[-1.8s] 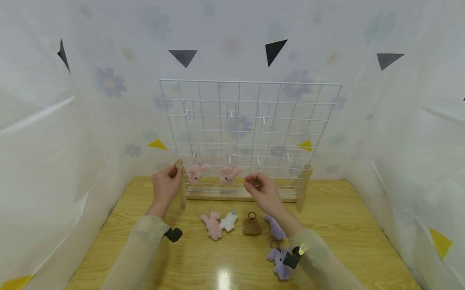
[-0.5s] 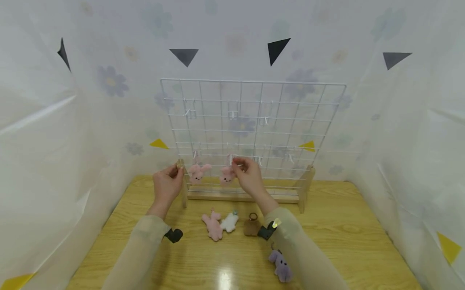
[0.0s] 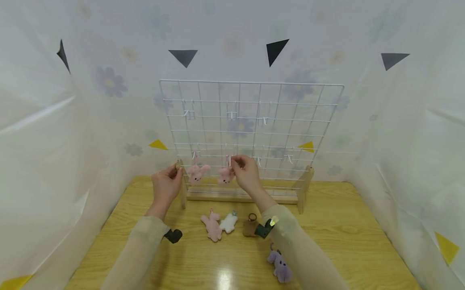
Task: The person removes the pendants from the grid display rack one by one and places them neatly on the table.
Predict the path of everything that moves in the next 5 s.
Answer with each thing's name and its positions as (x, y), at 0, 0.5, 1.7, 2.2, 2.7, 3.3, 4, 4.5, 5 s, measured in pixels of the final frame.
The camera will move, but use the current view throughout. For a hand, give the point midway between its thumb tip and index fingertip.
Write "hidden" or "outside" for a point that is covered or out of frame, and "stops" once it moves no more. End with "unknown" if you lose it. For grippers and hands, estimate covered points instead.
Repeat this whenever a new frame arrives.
pink plush bunny pendant: (225, 176) (227, 175) (228, 181) (230, 187) (235, 197) (240, 210) (244, 229) (249, 241) (254, 255)
right hand: (232, 160) (233, 159) (234, 164) (235, 170) (241, 181) (246, 194) (250, 213) (256, 226) (261, 241)

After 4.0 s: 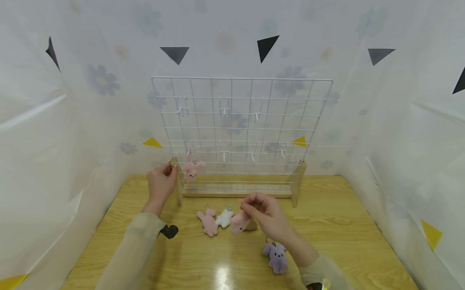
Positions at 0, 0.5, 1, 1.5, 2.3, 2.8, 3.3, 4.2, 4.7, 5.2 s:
pink plush bunny pendant: (239, 222) (245, 234) (250, 247) (251, 263) (254, 272) (250, 267) (247, 265) (242, 263) stops
right hand: (245, 207) (251, 219) (256, 234) (259, 250) (259, 254) (251, 243) (245, 239) (242, 234) (242, 225) (239, 205)

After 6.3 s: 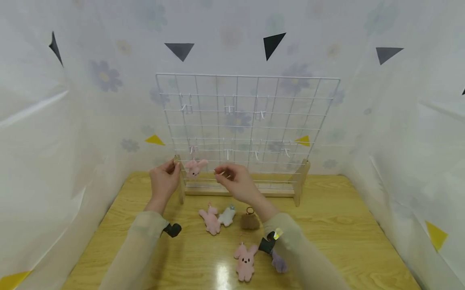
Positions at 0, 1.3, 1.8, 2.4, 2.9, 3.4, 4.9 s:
right hand: (216, 175) (197, 159) (195, 156) stops

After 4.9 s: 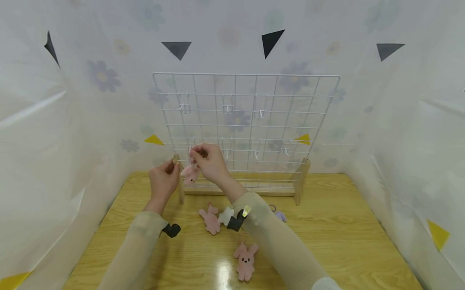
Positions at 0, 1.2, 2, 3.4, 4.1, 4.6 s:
pink plush bunny pendant: (190, 174) (194, 190) (204, 209) (210, 245) (216, 259) (218, 273)
right hand: (192, 153) (196, 169) (205, 189) (211, 229) (217, 244) (220, 257)

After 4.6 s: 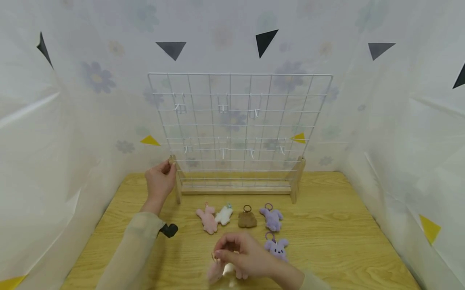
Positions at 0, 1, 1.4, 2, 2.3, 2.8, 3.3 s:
pink plush bunny pendant: (215, 271) (216, 263) (219, 260) stops
right hand: (217, 256) (216, 234) (218, 230) (220, 226) (222, 225) (228, 224) (237, 222)

